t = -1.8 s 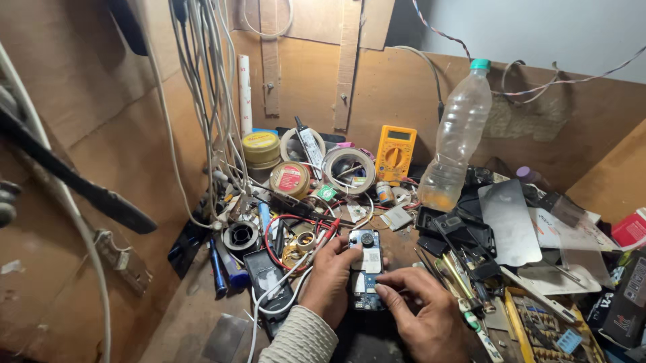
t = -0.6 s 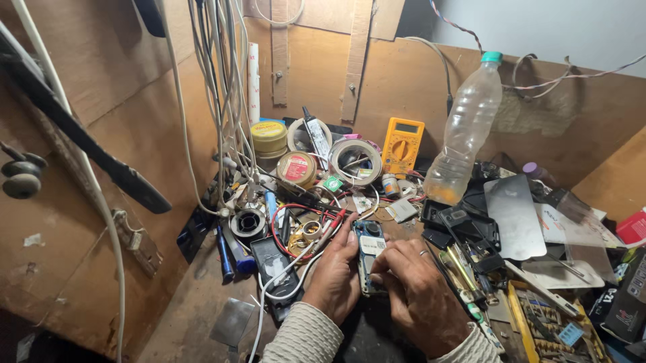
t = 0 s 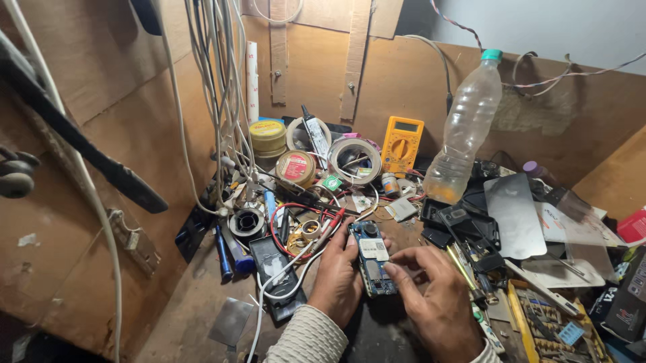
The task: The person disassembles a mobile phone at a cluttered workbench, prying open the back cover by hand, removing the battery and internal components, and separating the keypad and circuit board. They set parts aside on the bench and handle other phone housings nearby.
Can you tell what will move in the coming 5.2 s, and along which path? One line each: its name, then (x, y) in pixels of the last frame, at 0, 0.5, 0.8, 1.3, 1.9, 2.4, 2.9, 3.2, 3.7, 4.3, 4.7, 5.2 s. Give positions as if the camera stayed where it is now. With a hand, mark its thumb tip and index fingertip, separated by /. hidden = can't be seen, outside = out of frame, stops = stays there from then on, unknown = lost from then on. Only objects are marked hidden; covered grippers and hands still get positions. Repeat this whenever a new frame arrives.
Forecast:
blue phone circuit board: (372, 258) (374, 256) (374, 256) (373, 256) (373, 256) (372, 256) (374, 256) (373, 257) (377, 254) (400, 244) stops
white perforated keypad membrane: hidden hidden hidden hidden hidden hidden hidden hidden (374, 282) (387, 279) stops
left hand: (357, 237)/(355, 216) (352, 239)/(353, 216) (354, 239)/(353, 217) (358, 241)/(353, 216) (357, 242)/(353, 218) (357, 243)/(354, 218) (360, 244)/(353, 219) (353, 240)/(354, 218) (351, 237)/(358, 221) (381, 239)/(366, 231) (384, 247)/(367, 231) (375, 237)/(368, 229)
right hand: (388, 270)/(395, 263) (359, 278)/(398, 261) (362, 279)/(402, 265) (362, 281)/(400, 268) (364, 282)/(400, 267) (364, 283)/(398, 271) (367, 280)/(399, 264) (369, 279)/(394, 262) (378, 274)/(397, 265) (409, 262)/(412, 262) (407, 268)/(409, 262) (400, 265)/(425, 260)

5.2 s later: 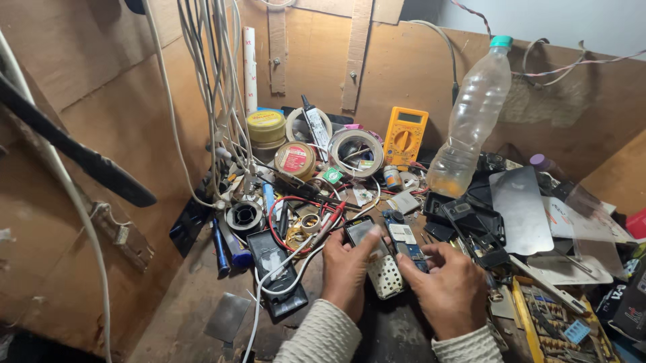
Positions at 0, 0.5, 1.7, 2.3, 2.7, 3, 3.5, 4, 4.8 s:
white perforated keypad membrane: (386, 275) (383, 274) (380, 275) (379, 271) (378, 265) (379, 266) (412, 273) stops
small phone LCD screen: (362, 235) (364, 238) (366, 244) (369, 236) (366, 231) (365, 232) (369, 236) (376, 239) (383, 235)
left hand: (377, 231)/(369, 223) (378, 259)/(356, 208) (350, 234)/(361, 216) (353, 224)/(372, 219) (366, 247)/(370, 230) (365, 245)/(371, 228) (376, 271)/(374, 227) (376, 274)/(375, 232) (379, 274)/(384, 231)
right hand: (401, 259)/(427, 255) (393, 246)/(392, 236) (389, 252)/(386, 246) (385, 266)/(391, 249) (379, 266)/(389, 247) (383, 263)/(393, 257) (418, 246)/(425, 235) (374, 246)/(385, 216) (393, 224)/(391, 213)

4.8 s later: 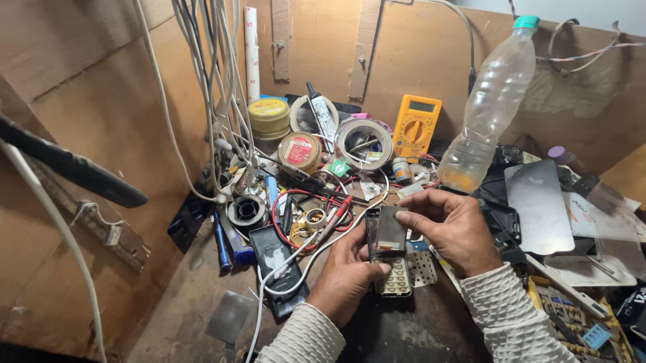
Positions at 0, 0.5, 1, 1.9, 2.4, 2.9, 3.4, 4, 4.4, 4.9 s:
small phone LCD screen: (391, 229) (387, 234) stops
left hand: (386, 270)/(392, 225) (385, 271)/(391, 225) (386, 272)/(392, 228) (390, 273)/(393, 224) (387, 272)/(391, 229) (376, 231)/(389, 233) (379, 225)/(374, 227) (378, 247)/(381, 224) stops
right hand: (401, 218)/(399, 207) (394, 223)/(393, 213) (387, 232)/(393, 215) (382, 218)/(387, 225) (377, 221)/(383, 223) (397, 224)/(393, 230) (397, 229)/(393, 230) (390, 222)/(388, 220) (377, 230)/(385, 219) (387, 221)/(384, 218)

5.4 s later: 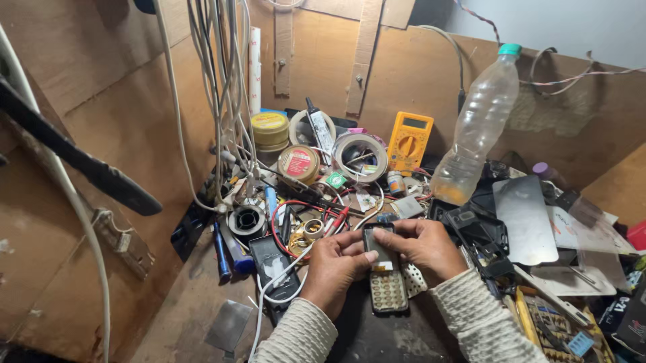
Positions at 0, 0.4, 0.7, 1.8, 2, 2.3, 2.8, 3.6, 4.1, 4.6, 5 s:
blue phone circuit board: (387, 219) (387, 219) (387, 219) (387, 219) (387, 219) (387, 219) (387, 219) (399, 233) (396, 239) (383, 249) (384, 253)
black phone front housing with keypad: (385, 268) (382, 265) (377, 261) (374, 264) (382, 267) (395, 288) stops
white perforated keypad membrane: (415, 281) (415, 281) (415, 281) (433, 271) (427, 273) (419, 275) (413, 258) (379, 254) (383, 250) (390, 247) (395, 245)
small phone LCD screen: (381, 248) (376, 244) (371, 242) (364, 245) (369, 244) (374, 243) hidden hidden hidden hidden hidden
left hand: (374, 257)/(375, 233) (372, 252)/(373, 234) (368, 249)/(363, 232) (353, 255)/(347, 232) (371, 261)/(353, 244) (373, 258)/(362, 260) (393, 249)/(383, 248) (367, 245)/(361, 249) (360, 232)/(376, 237) (369, 231)/(380, 237) (371, 235)/(384, 243)
right hand: (381, 237)/(378, 236) (381, 243)/(383, 238) (421, 237)/(420, 231) (417, 256)/(427, 251) (414, 255)/(422, 250) (404, 257)/(412, 254) (398, 242)/(401, 240) (395, 236)/(419, 231) (393, 241)/(403, 234) (410, 231)/(409, 228) (404, 232)/(395, 235)

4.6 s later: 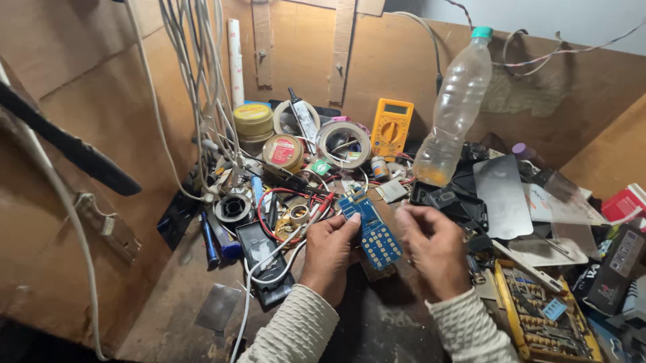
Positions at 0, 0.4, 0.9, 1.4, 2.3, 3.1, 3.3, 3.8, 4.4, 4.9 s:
blue phone circuit board: (370, 233) (372, 238) (369, 236) (370, 236) (353, 219) stops
white perforated keypad membrane: (368, 223) (374, 221) (382, 218) (382, 216) (374, 234) (366, 239) stops
left hand: (357, 216)/(368, 222) (359, 221)/(371, 227) (363, 217)/(382, 212) (363, 219)/(382, 220) (343, 218)/(351, 203) (348, 220)/(359, 216) (348, 220)/(359, 216) (362, 240)/(361, 215) stops
right hand: (396, 215)/(396, 212) (391, 217)/(383, 221) (393, 207)/(375, 210) (395, 212)/(387, 212) (380, 222)/(375, 212) (372, 227)/(373, 226) stops

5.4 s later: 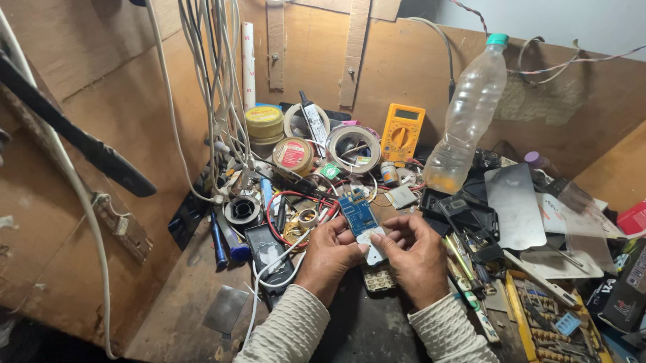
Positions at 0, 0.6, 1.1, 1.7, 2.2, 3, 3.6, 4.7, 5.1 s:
blue phone circuit board: (363, 228) (365, 228) (373, 217) (371, 220) (367, 224) (366, 218) (378, 234) (379, 252) (379, 250)
black phone front housing with keypad: (376, 269) (376, 269) (376, 269) (376, 269) (376, 269) hidden hidden (377, 255) (377, 253)
left hand: (369, 245)/(370, 220) (367, 246)/(371, 223) (374, 234)/(378, 237) (371, 237)/(374, 239) (372, 224)/(370, 233) (369, 217)/(365, 224) (373, 228)/(375, 233) (349, 242)/(345, 224) (344, 237)/(352, 217)
right hand: (374, 235)/(384, 228) (385, 234)/(383, 234) (391, 225)/(387, 227) (387, 234)/(382, 234) (388, 235)/(381, 239) (369, 248)/(372, 234) (374, 259)/(393, 233) (370, 273)/(401, 255) (364, 269)/(397, 253)

